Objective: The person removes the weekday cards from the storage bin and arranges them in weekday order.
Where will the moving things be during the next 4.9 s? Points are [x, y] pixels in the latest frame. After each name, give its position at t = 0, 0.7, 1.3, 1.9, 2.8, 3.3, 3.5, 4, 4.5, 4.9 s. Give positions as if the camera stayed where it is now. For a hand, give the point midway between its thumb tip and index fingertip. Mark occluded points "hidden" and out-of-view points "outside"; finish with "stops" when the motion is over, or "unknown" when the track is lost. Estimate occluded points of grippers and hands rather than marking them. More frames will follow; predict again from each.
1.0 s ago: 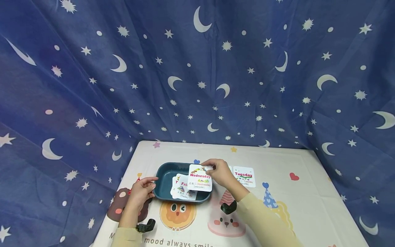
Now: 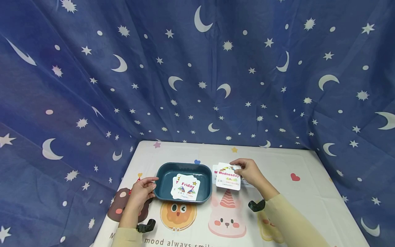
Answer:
Wednesday card: [228, 176] [247, 177] [258, 177] [265, 178] [268, 179] stops
right hand: [232, 168] [249, 168] [260, 169] [266, 170] [270, 172] [269, 173] [269, 172] [268, 172] [268, 171] [266, 167]

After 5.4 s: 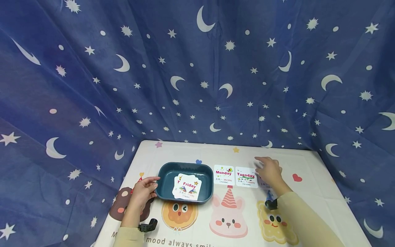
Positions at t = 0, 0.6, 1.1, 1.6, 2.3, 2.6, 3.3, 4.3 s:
right hand: [255, 163] [235, 164] [218, 167] [205, 172] [191, 180] [189, 182] [188, 185] [190, 186]

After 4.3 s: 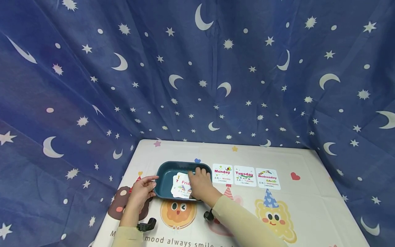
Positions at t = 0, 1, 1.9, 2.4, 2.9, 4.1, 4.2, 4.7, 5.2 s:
Friday card: [188, 186] [187, 185] [188, 183] [192, 180] [203, 177] [227, 182] [230, 183] [238, 189] [244, 195]
right hand: [188, 185] [190, 178] [190, 174] [195, 170] [207, 167] [231, 172] [233, 173] [241, 179] [246, 185]

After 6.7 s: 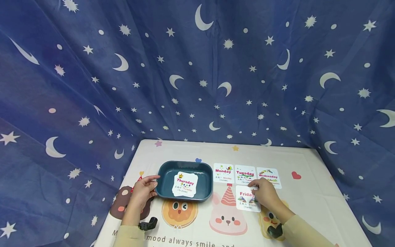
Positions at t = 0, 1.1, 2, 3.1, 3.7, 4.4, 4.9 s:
right hand: [250, 190] [252, 186] [239, 173] [215, 170] [202, 172] [188, 176] [184, 177]

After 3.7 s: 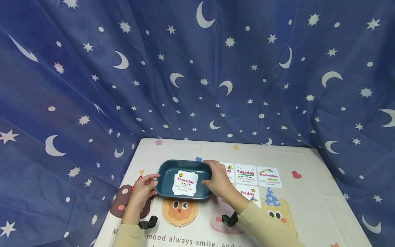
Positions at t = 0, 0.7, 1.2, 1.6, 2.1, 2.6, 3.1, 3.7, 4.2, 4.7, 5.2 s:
right hand: [202, 172] [188, 175] [184, 176] [184, 177] [186, 179] [187, 180] [188, 181] [186, 180] [188, 177] stops

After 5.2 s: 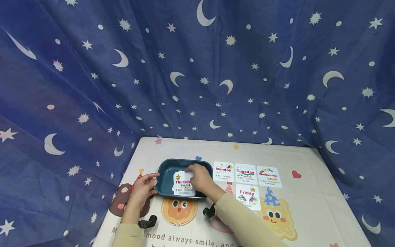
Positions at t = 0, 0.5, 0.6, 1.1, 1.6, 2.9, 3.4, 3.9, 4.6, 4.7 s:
Thursday card: [185, 184] [185, 182] [185, 182] [190, 179] [196, 178] [217, 179] [226, 183] [229, 188] [224, 195] [224, 195]
right hand: [188, 176] [189, 173] [189, 173] [195, 171] [200, 170] [223, 172] [231, 176] [234, 181] [229, 186] [229, 187]

